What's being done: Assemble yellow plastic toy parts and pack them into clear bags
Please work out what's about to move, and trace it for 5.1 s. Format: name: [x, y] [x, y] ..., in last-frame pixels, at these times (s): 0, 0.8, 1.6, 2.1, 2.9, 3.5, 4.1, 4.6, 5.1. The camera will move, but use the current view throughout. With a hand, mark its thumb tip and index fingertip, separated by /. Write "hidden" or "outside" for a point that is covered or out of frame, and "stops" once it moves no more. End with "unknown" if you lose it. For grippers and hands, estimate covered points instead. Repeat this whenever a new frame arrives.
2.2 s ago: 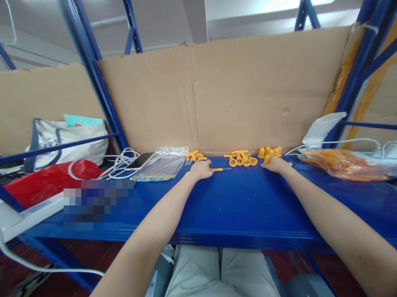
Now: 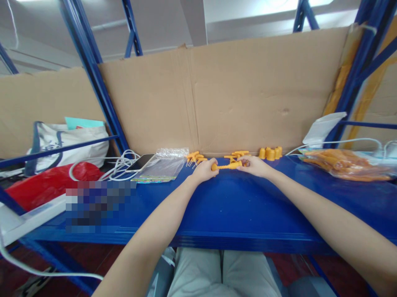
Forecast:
yellow T-handle with metal spiral: [219, 167] [219, 164] [219, 163] [218, 163] [219, 163] [219, 163] [220, 162] [246, 146] [251, 150]
yellow flared plastic body: [236, 165] [235, 164] [235, 162] [234, 162] [236, 162] [235, 162] [236, 159] [258, 150] [261, 155]
left hand: [216, 170]/[217, 165] [216, 167]/[217, 161] [216, 166]/[216, 160] [216, 166]/[217, 160] [216, 167]/[218, 161] [217, 167]/[218, 161] [219, 165]/[220, 156] [211, 169]/[207, 161] [211, 169]/[207, 166]
right hand: [237, 167]/[235, 163] [236, 163]/[239, 164] [238, 162]/[237, 163] [237, 159]/[235, 163] [239, 153]/[237, 166] [237, 157]/[238, 166] [239, 153]/[237, 158] [252, 152]/[257, 147] [257, 159]/[260, 153]

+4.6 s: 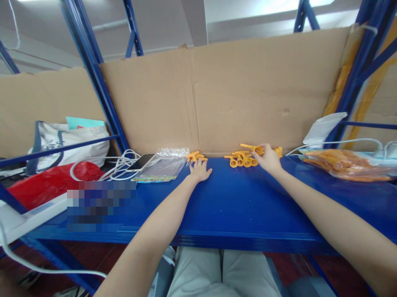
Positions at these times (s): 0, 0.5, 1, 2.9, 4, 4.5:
yellow T-handle with metal spiral: [246, 146] [251, 150] [250, 152] [248, 152] [248, 153] [251, 157]
yellow flared plastic body: [259, 150] [261, 155] [258, 162] [255, 161] [255, 162] [262, 159]
clear bag with colorful header: [163, 167] [163, 167] [163, 167] [163, 167] [208, 163] [208, 164]
left hand: [211, 169]/[208, 161] [212, 169]/[207, 166] [212, 169]/[207, 167] [177, 168]/[177, 164] [215, 172]/[216, 171] [216, 169]/[213, 177]
right hand: [252, 152]/[257, 147] [257, 159]/[260, 153] [257, 165]/[256, 157] [252, 166]/[250, 158] [252, 165]/[248, 160] [259, 159]/[259, 156]

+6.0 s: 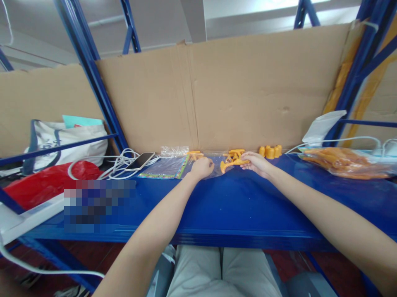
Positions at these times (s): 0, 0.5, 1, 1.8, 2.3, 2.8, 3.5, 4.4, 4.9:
yellow T-handle with metal spiral: [225, 167] [227, 171] [229, 171] [221, 167] [215, 165] [217, 159] [218, 161] [211, 161] [209, 164]
yellow flared plastic body: [239, 163] [241, 164] [243, 163] [235, 167] [232, 164] [232, 160] [233, 160] [227, 160] [225, 164]
clear bag with colorful header: [203, 165] [199, 168] [199, 169] [204, 171] [205, 169] [210, 166] [220, 161] [227, 160] [228, 162]
left hand: [212, 164]/[212, 166] [212, 170]/[224, 169] [215, 172]/[221, 174] [224, 165]/[232, 163] [194, 162]/[182, 155] unknown
right hand: [240, 160]/[242, 156] [242, 160]/[242, 158] [242, 158]/[244, 157] [231, 165]/[230, 162] [232, 162]/[231, 158] [237, 159]/[234, 154] [236, 159]/[234, 156] [233, 162]/[229, 155] [229, 166]/[228, 166]

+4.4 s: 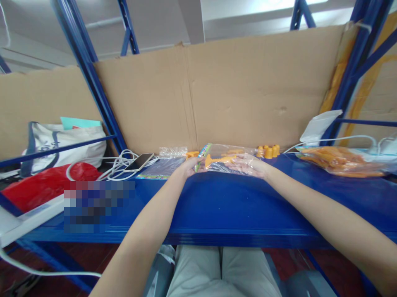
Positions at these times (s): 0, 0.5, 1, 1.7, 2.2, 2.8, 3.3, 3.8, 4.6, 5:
yellow T-handle with metal spiral: [210, 161] [208, 164] [207, 163] [200, 171] [197, 176] stops
yellow flared plastic body: [226, 160] [224, 164] [223, 164] [216, 172] [213, 173] stops
clear bag with colorful header: [225, 160] [226, 162] [228, 164] [221, 165] stops
assembled yellow corkscrew toy: hidden hidden hidden hidden hidden [249, 158] [254, 157] [258, 148] [253, 152] [250, 160]
right hand: [231, 162]/[228, 155] [227, 166]/[226, 166] [228, 167]/[224, 162] [227, 167]/[224, 168] [231, 164]/[230, 164] [248, 159]/[249, 159] [254, 159]/[254, 159] [261, 147]/[263, 143] [261, 146]/[262, 143] [253, 152]/[254, 151]

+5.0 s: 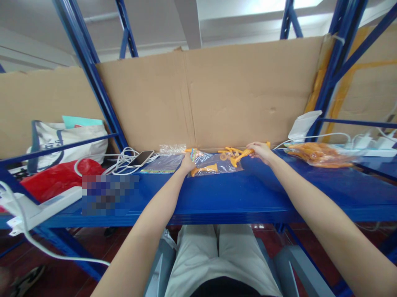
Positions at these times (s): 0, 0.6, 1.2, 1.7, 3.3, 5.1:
yellow flared plastic body: [210, 167] [214, 170] [219, 173] [220, 172] [213, 171] [213, 171]
assembled yellow corkscrew toy: [243, 155] [229, 158] [219, 165] [217, 163] [218, 162] [210, 162]
right hand: [246, 148]/[246, 147] [235, 157]/[235, 154] [224, 168]/[225, 168] [227, 163]/[226, 160] [225, 165]/[221, 162] [243, 162]/[236, 159]

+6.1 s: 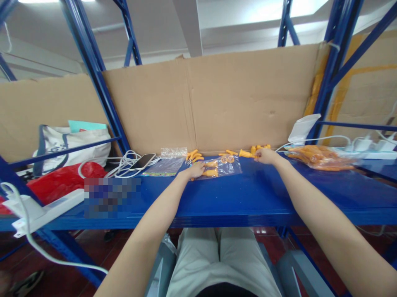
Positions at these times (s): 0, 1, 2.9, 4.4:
assembled yellow corkscrew toy: [248, 154] [230, 166] [229, 164] [232, 163]
right hand: [254, 160]/[252, 160] [239, 166]/[236, 166] [237, 166]/[235, 169] [232, 164]/[229, 165]

